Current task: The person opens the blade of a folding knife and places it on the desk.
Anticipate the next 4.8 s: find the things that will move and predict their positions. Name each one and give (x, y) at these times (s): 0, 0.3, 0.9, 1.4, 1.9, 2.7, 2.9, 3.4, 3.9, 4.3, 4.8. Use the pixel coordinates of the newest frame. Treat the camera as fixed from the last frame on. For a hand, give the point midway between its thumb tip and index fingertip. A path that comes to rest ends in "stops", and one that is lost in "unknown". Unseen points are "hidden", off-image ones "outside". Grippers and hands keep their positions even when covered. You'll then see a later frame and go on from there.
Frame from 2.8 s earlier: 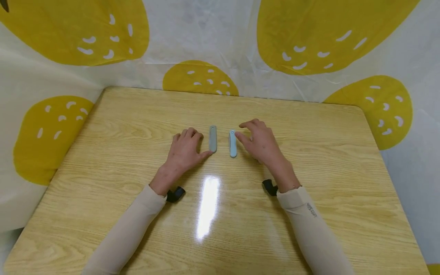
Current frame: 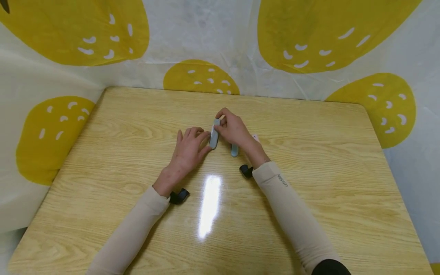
gray-green folding knife: (214, 135) (215, 133) (214, 133) (214, 133) (214, 133) (215, 131) (216, 128) (218, 126) stops
left hand: (215, 141) (215, 136) (213, 137) (214, 136) (213, 136) (210, 135) (208, 133) (205, 132) (205, 127) (206, 127) (204, 125)

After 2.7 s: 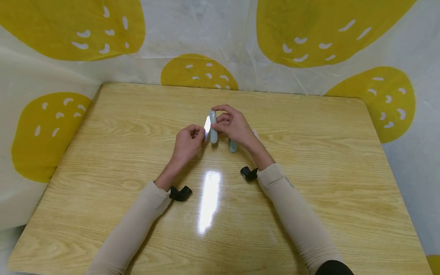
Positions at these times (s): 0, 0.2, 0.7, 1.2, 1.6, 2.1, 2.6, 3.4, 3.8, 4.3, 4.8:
left hand: (209, 132) (206, 130) (204, 129) (203, 123) (205, 124) (202, 121) (199, 121) (199, 119) (198, 119) stops
right hand: (216, 118) (217, 118) (218, 119) (218, 116) (218, 117) (219, 119) (217, 120) (219, 120) (219, 123) (217, 129) (216, 134)

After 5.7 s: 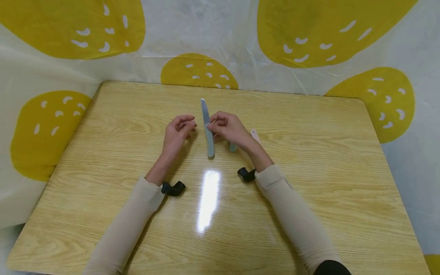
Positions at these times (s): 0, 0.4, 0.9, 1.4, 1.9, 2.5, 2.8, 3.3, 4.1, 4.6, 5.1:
gray-green folding knife: (208, 131) (209, 127) (207, 123) (207, 124) (203, 125) (197, 126) stops
left hand: (198, 119) (203, 126) (207, 131) (204, 134) (201, 137) (196, 139) (196, 139) (197, 139) (217, 139) (229, 144) (234, 145)
right hand: (212, 125) (214, 121) (215, 118) (219, 107) (214, 108) (208, 111) (209, 112) (211, 114) (228, 114) (234, 122) (235, 126)

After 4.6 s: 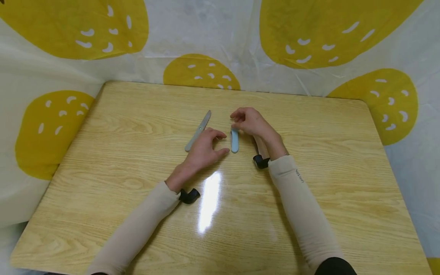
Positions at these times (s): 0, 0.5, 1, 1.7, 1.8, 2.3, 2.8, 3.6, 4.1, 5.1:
light blue folding knife: (234, 140) (234, 139) (234, 136) (230, 133) (230, 133) (228, 133) (229, 134) (231, 131) (229, 127) (230, 125)
left hand: (231, 144) (235, 146) (235, 145) (231, 135) (231, 135) (229, 137) (228, 137) (225, 133) (224, 127) (224, 127)

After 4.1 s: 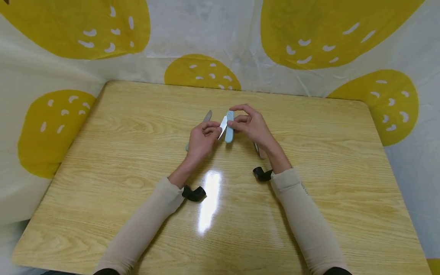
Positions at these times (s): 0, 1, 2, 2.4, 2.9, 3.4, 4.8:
light blue folding knife: (230, 126) (231, 125) (234, 126) (234, 128) (233, 129) (233, 130) (227, 139)
left hand: (225, 127) (225, 126) (221, 126) (219, 125) (218, 124) (217, 123) (217, 118)
right hand: (234, 116) (235, 117) (237, 122) (237, 123) (237, 126) (238, 128) (233, 139)

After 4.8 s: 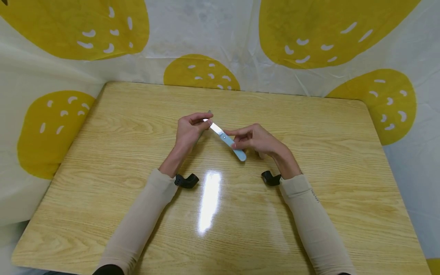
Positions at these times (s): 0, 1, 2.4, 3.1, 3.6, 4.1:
light blue folding knife: (226, 139) (227, 139) (224, 123) (224, 129) (223, 130) (221, 133)
left hand: (216, 118) (217, 115) (223, 136) (221, 144) (220, 146) (221, 150)
right hand: (232, 139) (231, 136) (233, 115) (237, 110) (234, 112) (232, 117)

